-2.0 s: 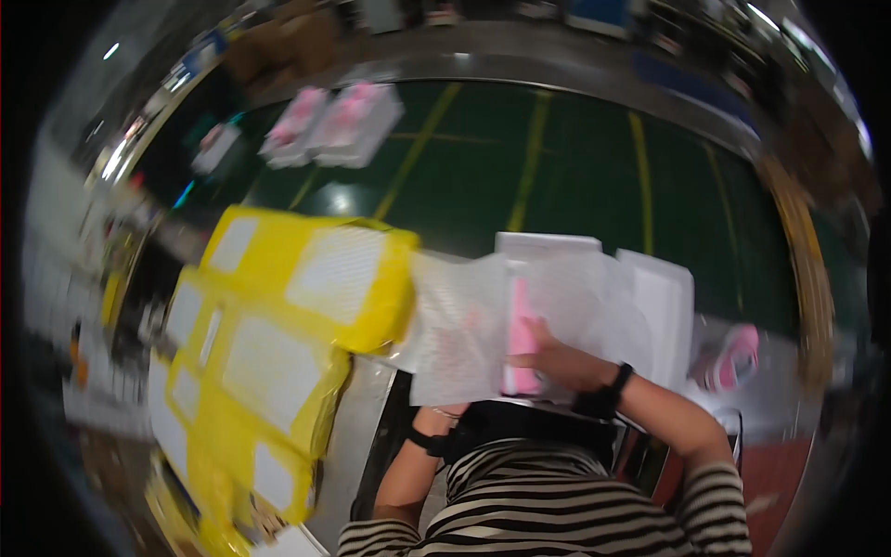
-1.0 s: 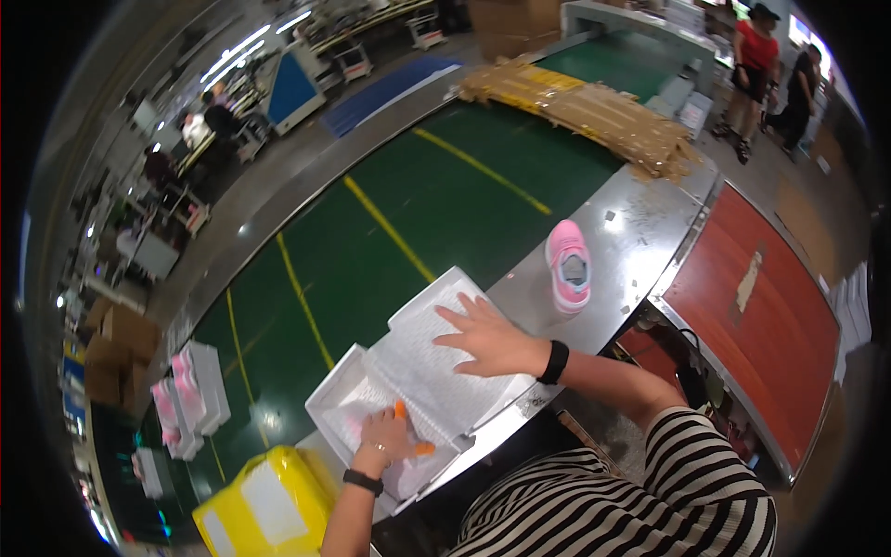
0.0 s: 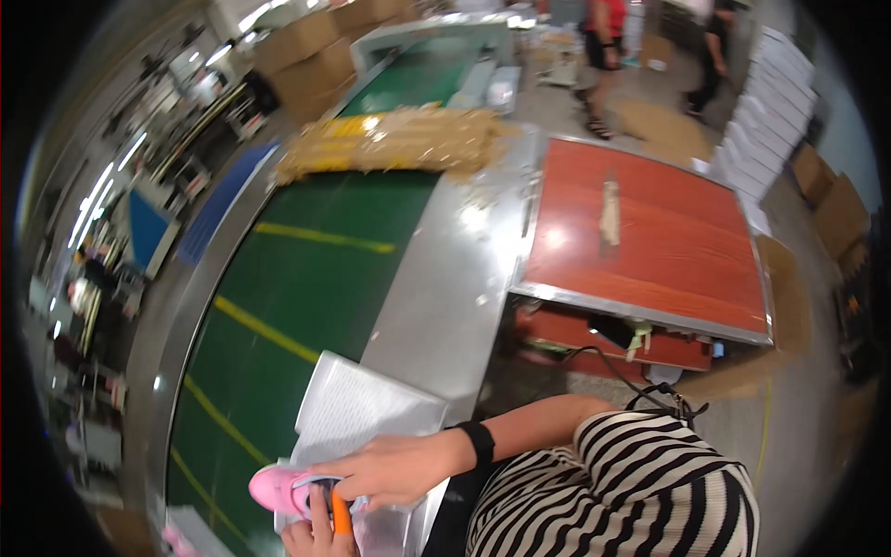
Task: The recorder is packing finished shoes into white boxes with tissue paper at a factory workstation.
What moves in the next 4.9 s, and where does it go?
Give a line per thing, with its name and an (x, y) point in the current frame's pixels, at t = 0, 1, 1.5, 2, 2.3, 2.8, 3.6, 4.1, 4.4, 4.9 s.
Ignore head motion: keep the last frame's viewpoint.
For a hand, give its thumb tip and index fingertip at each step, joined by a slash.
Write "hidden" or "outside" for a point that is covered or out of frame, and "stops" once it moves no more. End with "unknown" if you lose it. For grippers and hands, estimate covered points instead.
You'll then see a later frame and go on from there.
white shoe box: (348, 512) (348, 512) (348, 512) (348, 512) (348, 512) (348, 512) (348, 512) (358, 512) (352, 510) (357, 478)
white shoe box lid: (373, 407) (373, 407) (373, 407) (373, 407) (373, 407) (373, 407) (254, 496) (332, 520) (335, 507) (349, 477)
white tissue paper sheet: (365, 439) (365, 455) (343, 456) (304, 546) (316, 539) (339, 517) (320, 556) hidden hidden hidden
pink sneaker: (299, 492) (345, 486) (345, 486) hidden hidden hidden hidden hidden hidden hidden
left hand: (348, 518)/(313, 499) (341, 529)/(326, 520) outside/(332, 553) (348, 556)/(324, 549) (342, 554)/(309, 547) (371, 508)/(328, 500) outside (330, 546)/(307, 538) (321, 529)/(305, 524) (331, 534)/(348, 517)
right hand: (373, 496)/(348, 486) (418, 424)/(395, 400) (357, 440)/(338, 427) (371, 549)/(344, 544) (383, 539)/(352, 544) (405, 499)/(399, 503) (263, 514)/(243, 497) (350, 516)/(338, 483) (341, 489)/(332, 466) (397, 479)/(385, 468)

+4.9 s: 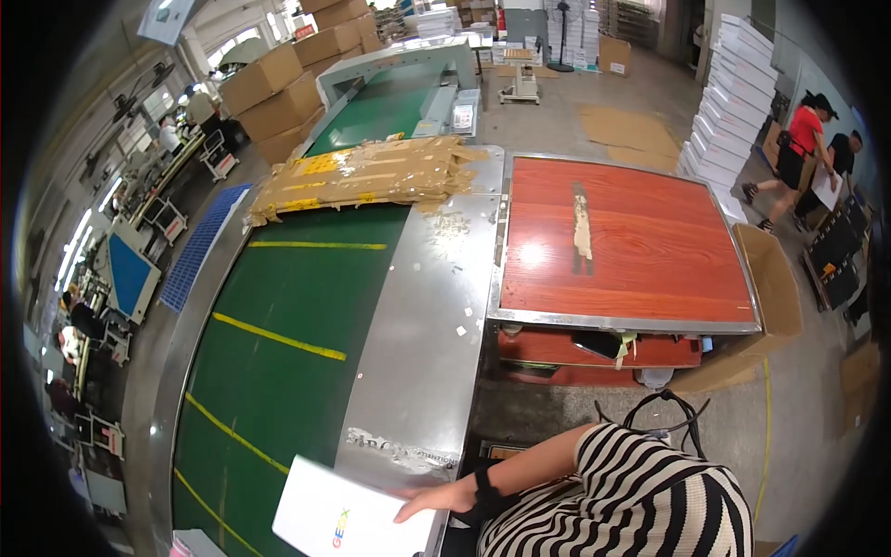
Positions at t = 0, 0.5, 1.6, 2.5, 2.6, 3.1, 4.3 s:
white shoe box: (359, 518) (349, 226) (370, 123) stops
white shoe box lid: (351, 518) (349, 159) (368, 112) stops
white shoe box: (195, 546) (195, 546) (195, 546) (195, 546) (195, 546) (195, 546) (256, 539)
pink sneaker: outside outside outside outside outside outside (223, 484)
pink sneaker: outside outside outside outside outside outside (265, 511)
left hand: outside/(357, 556) (357, 522)/(370, 509) (399, 489)/(384, 476) (409, 490)/(378, 465) (409, 489)/(378, 466) (312, 533)/(284, 521) (351, 525)/(345, 521)
right hand: (397, 515)/(385, 505) (402, 148)/(379, 161) (437, 457)/(389, 410) (438, 457)/(390, 410) (439, 457)/(391, 410) (460, 437)/(415, 391) (446, 439)/(406, 392)

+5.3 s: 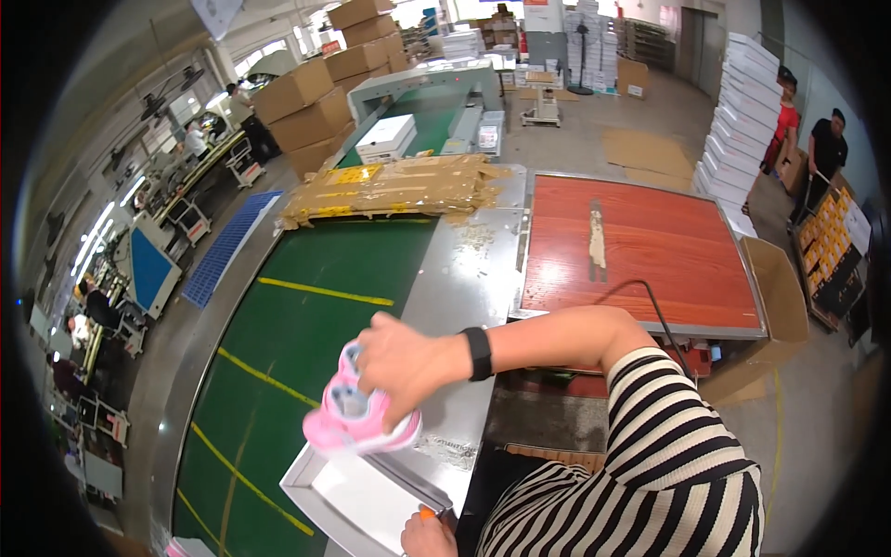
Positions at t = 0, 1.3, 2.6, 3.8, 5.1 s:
white shoe box: (365, 499) (326, 500) (379, 499) (367, 517) (367, 517)
white shoe box lid: (383, 487) (397, 453) (389, 410) stops
white tissue paper sheet: hidden hidden outside (355, 526) (384, 489)
pink sneaker: (355, 369) (461, 303) stops
pink sneaker: (359, 425) (434, 331) stops
left hand: (450, 515)/(433, 506) outside outside outside outside
right hand: (401, 423)/(386, 394) (450, 466)/(419, 429) (453, 516)/(441, 518) (416, 406)/(390, 386) (474, 315)/(466, 284)

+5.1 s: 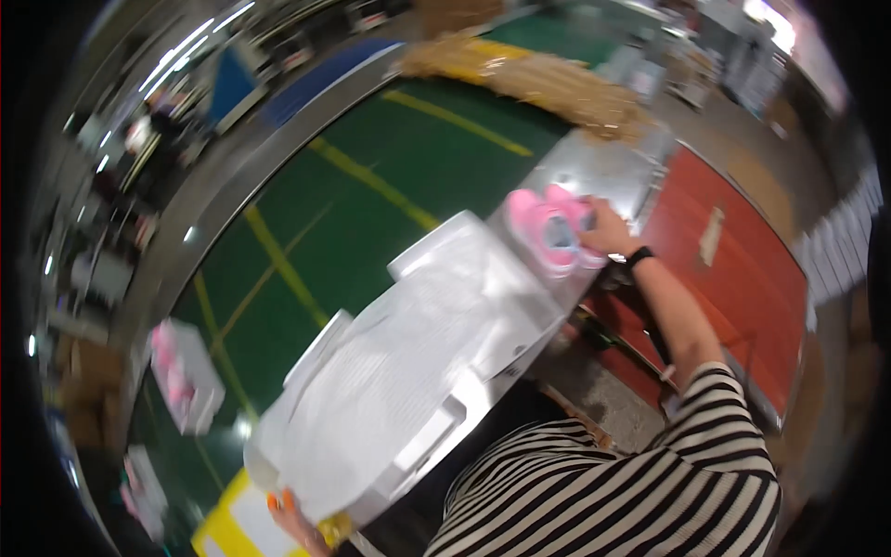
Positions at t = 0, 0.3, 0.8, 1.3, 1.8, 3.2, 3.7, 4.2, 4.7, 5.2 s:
white tissue paper sheet: (397, 369) (386, 381) (365, 410) (348, 414) (338, 457) (381, 384) (374, 384) (396, 363) (391, 361) (394, 381)
pink sneaker: (574, 216) (534, 153) (351, 427) (379, 412) (379, 426) hidden hidden hidden hidden hidden
pink sneaker: (540, 233) (540, 233) (540, 233) (540, 233) (540, 233) (540, 233) (536, 224) (531, 216) (547, 191) (349, 357)
left hand: (287, 490)/(276, 487) (304, 491)/(290, 491) (286, 510)/(272, 511) (366, 449)/(363, 428) (360, 502)/(351, 481) (383, 428)/(352, 404) (398, 430)/(352, 406) (401, 426)/(361, 406) (372, 412)/(345, 393) (355, 405)/(342, 386)
right hand: (579, 237)/(584, 202) (566, 171)/(566, 131) (376, 434)/(367, 399) (396, 402)/(385, 379) (394, 412)/(380, 377) (404, 433)/(364, 392) (350, 390)/(361, 403) (527, 224)/(525, 189) (573, 221)/(584, 211) (451, 384)/(428, 358)

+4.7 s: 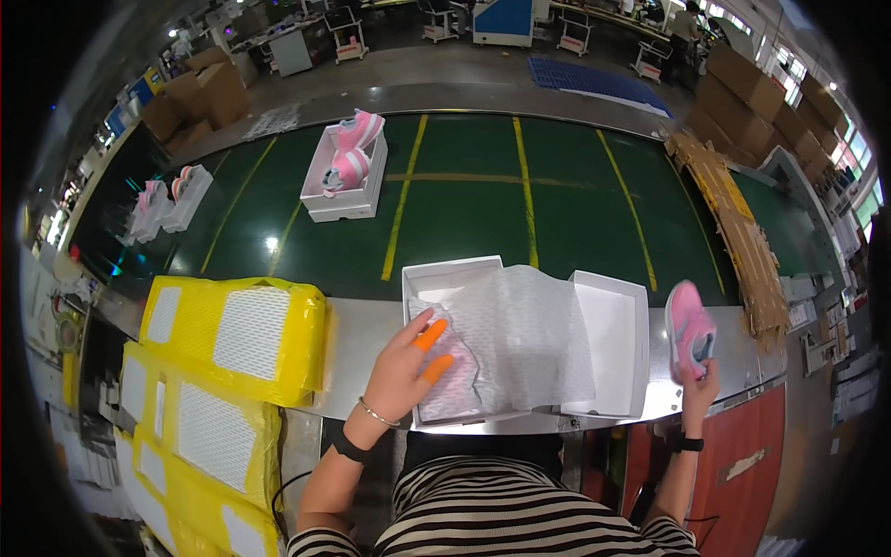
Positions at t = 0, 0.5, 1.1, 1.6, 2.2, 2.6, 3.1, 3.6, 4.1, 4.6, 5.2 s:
white shoe box: (457, 341) (457, 341) (457, 341) (457, 341) (457, 341) (457, 341) (418, 353) (437, 350) (779, 244) (729, 139) (729, 139)
white shoe box lid: (606, 345) (606, 345) (606, 345) (606, 345) (594, 351) (514, 360) (404, 342) (446, 340) (813, 224) (739, 135) (739, 135)
white tissue paper sheet: (501, 341) (508, 362) (507, 351) (437, 351) (441, 354) (399, 340) hidden hidden hidden hidden hidden
pink sneaker: (689, 331) (495, 311) (468, 337) hidden hidden hidden hidden hidden hidden hidden hidden
white shoe box: (345, 174) (345, 174) (345, 174) (345, 174) (345, 174) (345, 174) (345, 174) (345, 174) (345, 174) (345, 174) (394, 212)
white shoe box lid: hidden hidden hidden hidden hidden hidden hidden hidden hidden (361, 210) (398, 256)
pair of pink sneakers: (352, 150) (352, 150) (352, 150) (352, 150) (352, 150) (352, 150) (352, 150) (352, 150) (352, 150) (352, 150) (387, 176)
left hand: (449, 362)/(442, 328) (456, 348)/(466, 327) (449, 330)/(444, 310) (422, 382)/(414, 333) (438, 379)/(435, 319) (483, 395)/(453, 301) (386, 353)/(367, 325) (356, 368)/(390, 373) (423, 340)/(442, 343) (369, 248)/(359, 216) (378, 247)/(384, 241)
right hand: (683, 369)/(696, 369) (541, 402)/(556, 372) (547, 395)/(544, 400) (443, 442)/(438, 419) (552, 399)/(542, 378) (603, 415)/(604, 397) (461, 332)/(476, 299) (471, 387)/(472, 366) (793, 287)/(767, 255) (598, 346)/(595, 322) (565, 346)/(563, 318)

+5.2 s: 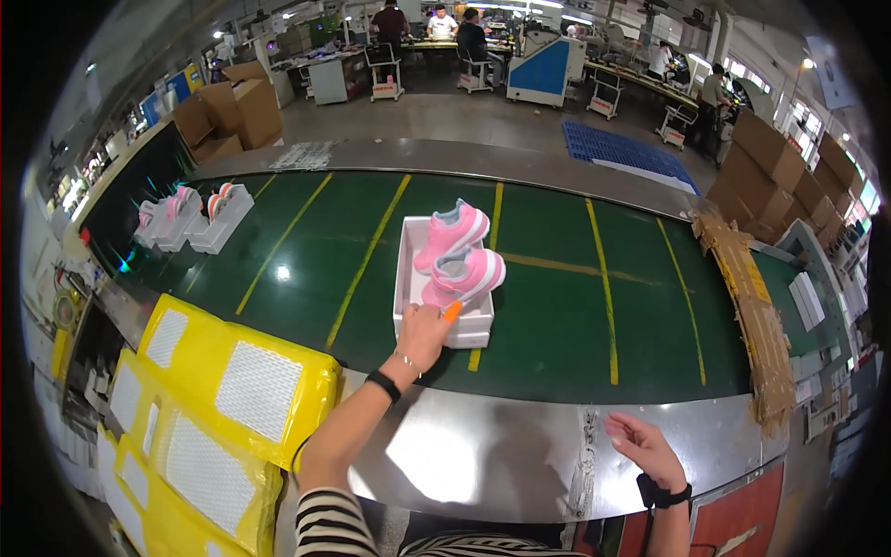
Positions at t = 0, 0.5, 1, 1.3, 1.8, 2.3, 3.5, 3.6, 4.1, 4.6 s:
white shoe box: (444, 283) (476, 434) (487, 434) (485, 436) (489, 427) (535, 424) (527, 431) (535, 429) (546, 420) (574, 410)
white shoe box lid: (459, 340) (481, 509) (507, 502) (509, 504) (504, 501) (547, 500) (576, 438) (585, 441) (592, 443) (616, 435)
pair of pink sneakers: (458, 256) (498, 427) (500, 430) (509, 422) (586, 403) (698, 450) (690, 441) stops
left hand: (438, 326)/(444, 320) (461, 506)/(475, 486) (473, 494)/(476, 488) (474, 494)/(476, 489) (476, 492)/(478, 493) (510, 495)/(511, 495) (499, 518)/(482, 499) (509, 521)/(490, 490) (529, 511)/(505, 500) (527, 501)/(501, 490)
right hand: (615, 442)/(613, 415) (537, 466)/(505, 430) (553, 466)/(535, 437) (550, 457)/(543, 417) (627, 463)/(636, 435) (682, 486)/(702, 473) (532, 516)/(573, 457) (531, 510)/(570, 453) (525, 500)/(567, 445) (562, 506)/(618, 449)

